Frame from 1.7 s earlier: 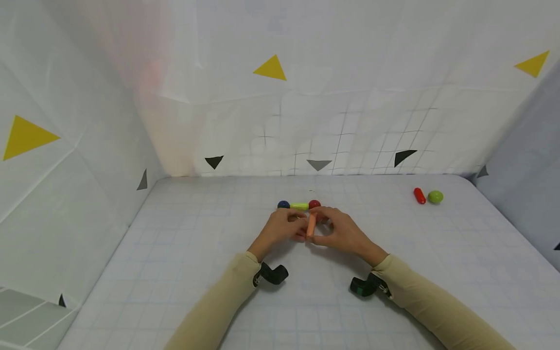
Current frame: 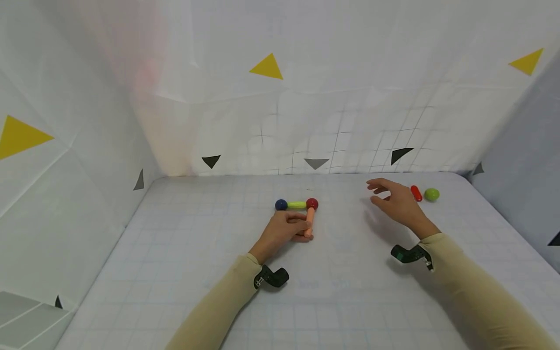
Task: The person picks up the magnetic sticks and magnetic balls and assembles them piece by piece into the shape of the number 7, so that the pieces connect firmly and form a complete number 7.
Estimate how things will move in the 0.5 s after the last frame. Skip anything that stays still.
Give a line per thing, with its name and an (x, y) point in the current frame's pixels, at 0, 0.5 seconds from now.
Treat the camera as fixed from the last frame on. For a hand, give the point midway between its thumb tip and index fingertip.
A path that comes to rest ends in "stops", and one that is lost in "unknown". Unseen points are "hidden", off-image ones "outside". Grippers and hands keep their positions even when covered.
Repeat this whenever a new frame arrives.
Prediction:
right hand: (375, 191) (402, 183)

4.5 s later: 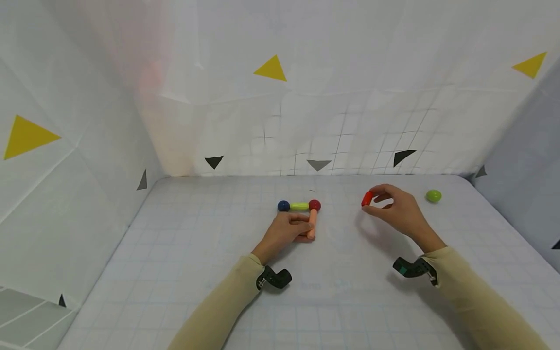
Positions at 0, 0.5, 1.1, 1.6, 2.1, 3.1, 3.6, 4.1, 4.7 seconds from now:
short red magnetic stick: (367, 198) (356, 208) (340, 218) (335, 226) (326, 234) (311, 247) stops
left hand: (319, 224) (318, 223) (318, 224) (318, 223) (319, 223) (318, 224) (318, 223) (317, 222) (312, 238)
right hand: (373, 201) (361, 210) (346, 220) (340, 228) (332, 237) (317, 249) (316, 248) stops

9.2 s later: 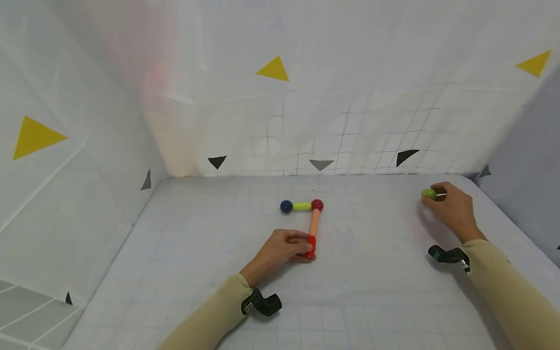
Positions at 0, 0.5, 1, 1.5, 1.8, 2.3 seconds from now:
green magnetic ball: (429, 194) (417, 193) (402, 195) (385, 200) (377, 204) (361, 214)
right hand: (435, 194) (422, 192) (407, 194) (391, 201) (382, 205) (366, 214)

